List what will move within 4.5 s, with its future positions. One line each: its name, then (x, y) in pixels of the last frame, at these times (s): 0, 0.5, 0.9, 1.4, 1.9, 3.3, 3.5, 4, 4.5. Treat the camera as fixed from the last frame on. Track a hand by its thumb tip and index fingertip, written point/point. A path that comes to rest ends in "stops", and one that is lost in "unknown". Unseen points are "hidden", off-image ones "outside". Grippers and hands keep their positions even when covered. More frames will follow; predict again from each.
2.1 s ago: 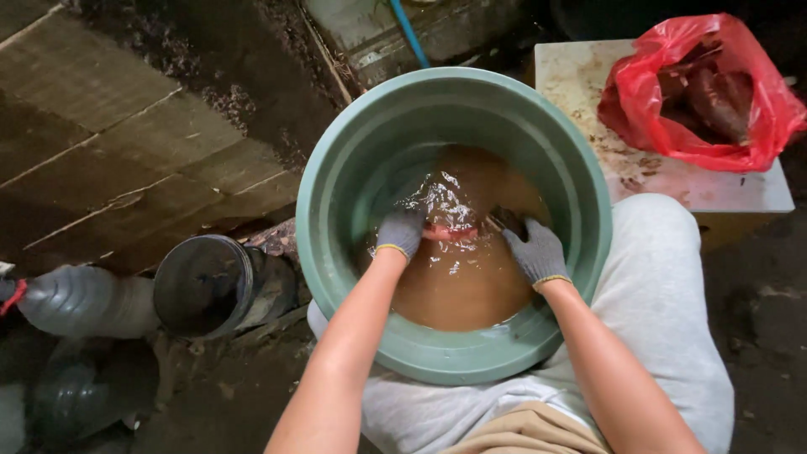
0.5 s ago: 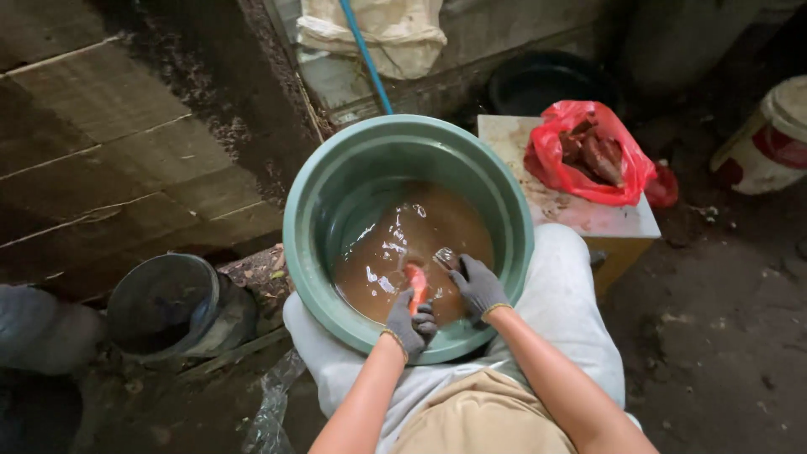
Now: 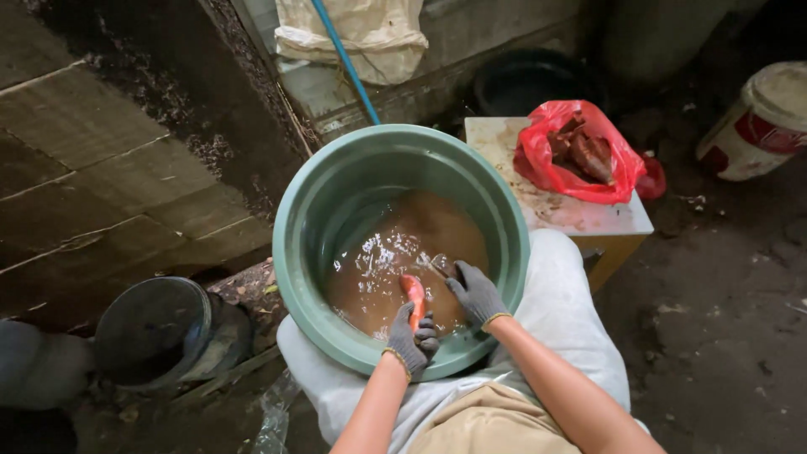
reddish-pink cassava root: (415, 300) (423, 299) (432, 289) (404, 299) (406, 303) (404, 301) (404, 300) (410, 302) (418, 305)
small scrub brush: (443, 269) (445, 281) (452, 266) (439, 290) (436, 277) (464, 273) (461, 276) (454, 274) (438, 291)
left hand: (412, 303)/(430, 312) (421, 305)/(432, 316) (424, 293)/(440, 310) (406, 301)/(423, 311) (424, 307)/(428, 315) (395, 314)/(389, 316) (387, 306)/(384, 314) (392, 309)/(390, 316) (419, 317)/(397, 319)
right hand: (448, 280)/(456, 260) (446, 285)/(457, 284) (448, 275)/(457, 265) (439, 298)/(445, 284) (434, 285)/(438, 265) (464, 276)/(475, 271) (461, 280)/(472, 270) (460, 279)/(469, 269) (445, 293)/(448, 282)

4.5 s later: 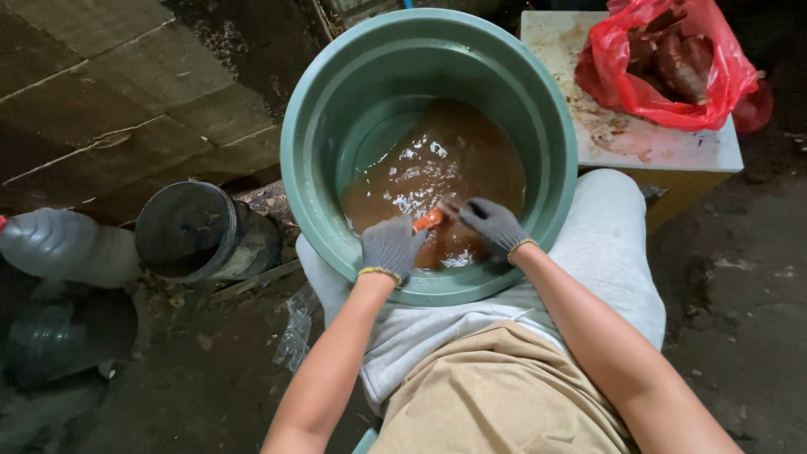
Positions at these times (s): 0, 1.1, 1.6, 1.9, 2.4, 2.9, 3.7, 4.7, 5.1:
small scrub brush: (455, 209) (454, 212) (456, 218) (445, 229) (461, 214) (461, 229) (456, 224) (441, 245) (463, 206)
left hand: (429, 234)/(406, 234) (427, 247)/(415, 232) (428, 247)/(416, 232) (423, 248)/(419, 227) (424, 247)/(418, 229) (418, 244)/(416, 226) (413, 238)/(408, 223) (406, 235)/(402, 221) (407, 235)/(404, 220)
right hand: (462, 212)/(467, 201) (452, 225)/(465, 214) (449, 229)/(464, 225) (448, 238)/(455, 222) (459, 225)/(476, 228) (456, 233)/(473, 231) (454, 240)/(460, 228) (453, 269)/(448, 244) (458, 223)/(471, 217)

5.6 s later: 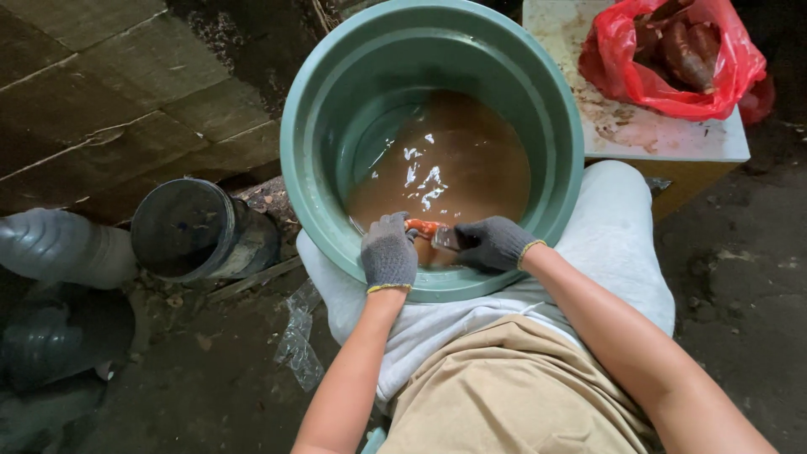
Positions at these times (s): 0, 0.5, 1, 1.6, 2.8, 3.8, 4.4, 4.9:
reddish-pink cassava root: (424, 228) (429, 228) (424, 228) (420, 227) (450, 208) (430, 212) (441, 214) (447, 215)
small scrub brush: (448, 238) (459, 213) (447, 234) (445, 232) (502, 177) (483, 185) stops
left hand: (414, 230)/(406, 216) (417, 232)/(408, 218) (418, 231)/(408, 217) (414, 235)/(408, 219) (414, 220)/(405, 206) (440, 210)/(419, 208) (461, 223)/(432, 208) (468, 229)/(440, 213)
right hand: (457, 260)/(458, 239) (460, 232)/(468, 219) (462, 249)/(457, 234) (457, 247)/(452, 228) (516, 172)/(492, 183) (495, 186)/(484, 188) stops

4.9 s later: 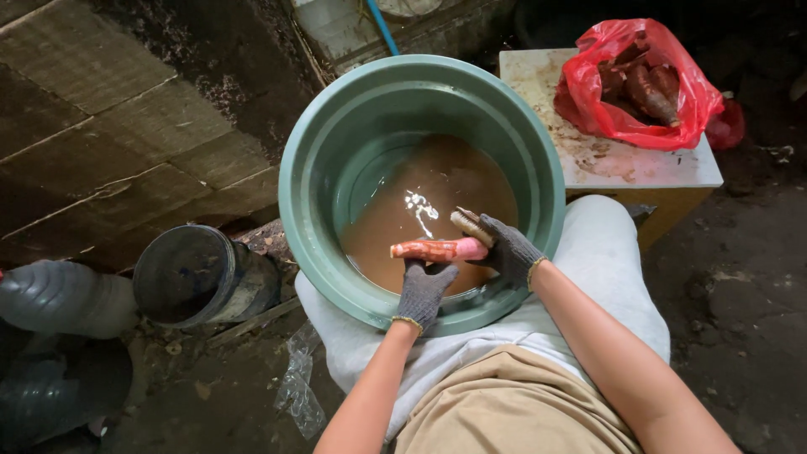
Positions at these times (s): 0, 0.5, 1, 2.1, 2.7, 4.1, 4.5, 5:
small scrub brush: (472, 227) (470, 229) (468, 234) (464, 238) (461, 242) hidden hidden hidden
left hand: (459, 264)/(432, 250) (460, 267)/(435, 252) (458, 268)/(437, 256) (455, 262)/(436, 257) (441, 253)/(433, 256) (459, 265)/(429, 251) (442, 257)/(423, 246) (438, 255)/(426, 261)
right hand: (479, 218)/(471, 227) (474, 218)/(469, 228) (468, 222)/(467, 234) (465, 229)/(472, 242) (459, 233)/(466, 248) (454, 259)/(460, 252) (466, 280)/(457, 250) (459, 279)/(457, 260)

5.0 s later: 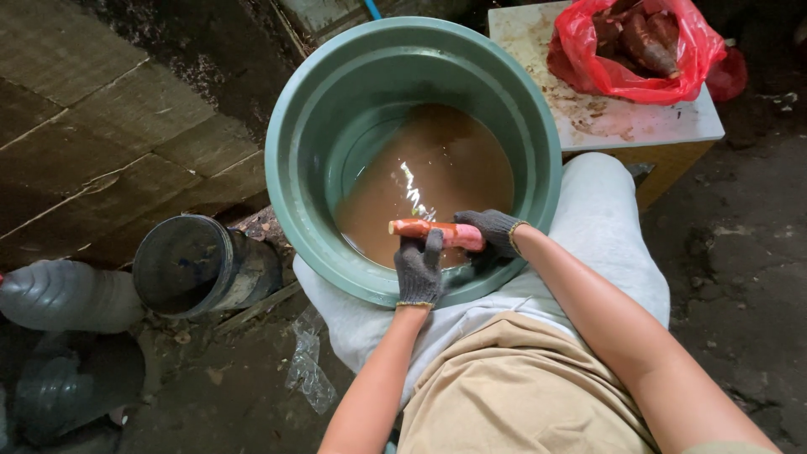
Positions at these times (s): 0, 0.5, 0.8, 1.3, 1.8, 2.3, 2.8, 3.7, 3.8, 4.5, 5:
left hand: (435, 228)/(422, 235) (427, 229)/(425, 231) (451, 230)/(426, 222) (457, 237)/(430, 222) (463, 243)/(439, 228) (455, 239)/(439, 238) (448, 234)/(438, 236) (435, 219)/(434, 229) (467, 227)/(446, 228) (432, 219)/(429, 227) (433, 222)/(428, 225)
right hand: (458, 251)/(454, 232) (469, 264)/(455, 230) (456, 247)/(457, 232) (466, 257)/(459, 234) (470, 256)/(461, 233) (467, 259)/(460, 228) (462, 255)/(457, 232) (467, 182)/(469, 196) (471, 181)/(473, 195) (473, 188)/(475, 195) (471, 181)/(474, 188)

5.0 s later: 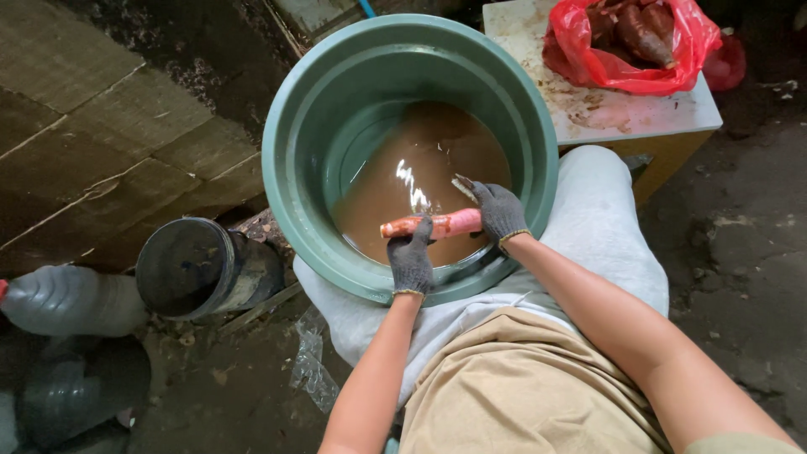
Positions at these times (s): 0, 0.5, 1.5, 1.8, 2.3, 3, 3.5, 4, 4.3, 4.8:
left hand: (430, 220)/(426, 222) (429, 216)/(425, 222) (413, 215)/(410, 214) (452, 229)/(405, 204) (457, 227)/(417, 210) (439, 221)/(410, 215) (447, 222)/(416, 211) (446, 222)/(416, 210) (426, 216)/(408, 209) (418, 215)/(404, 210)

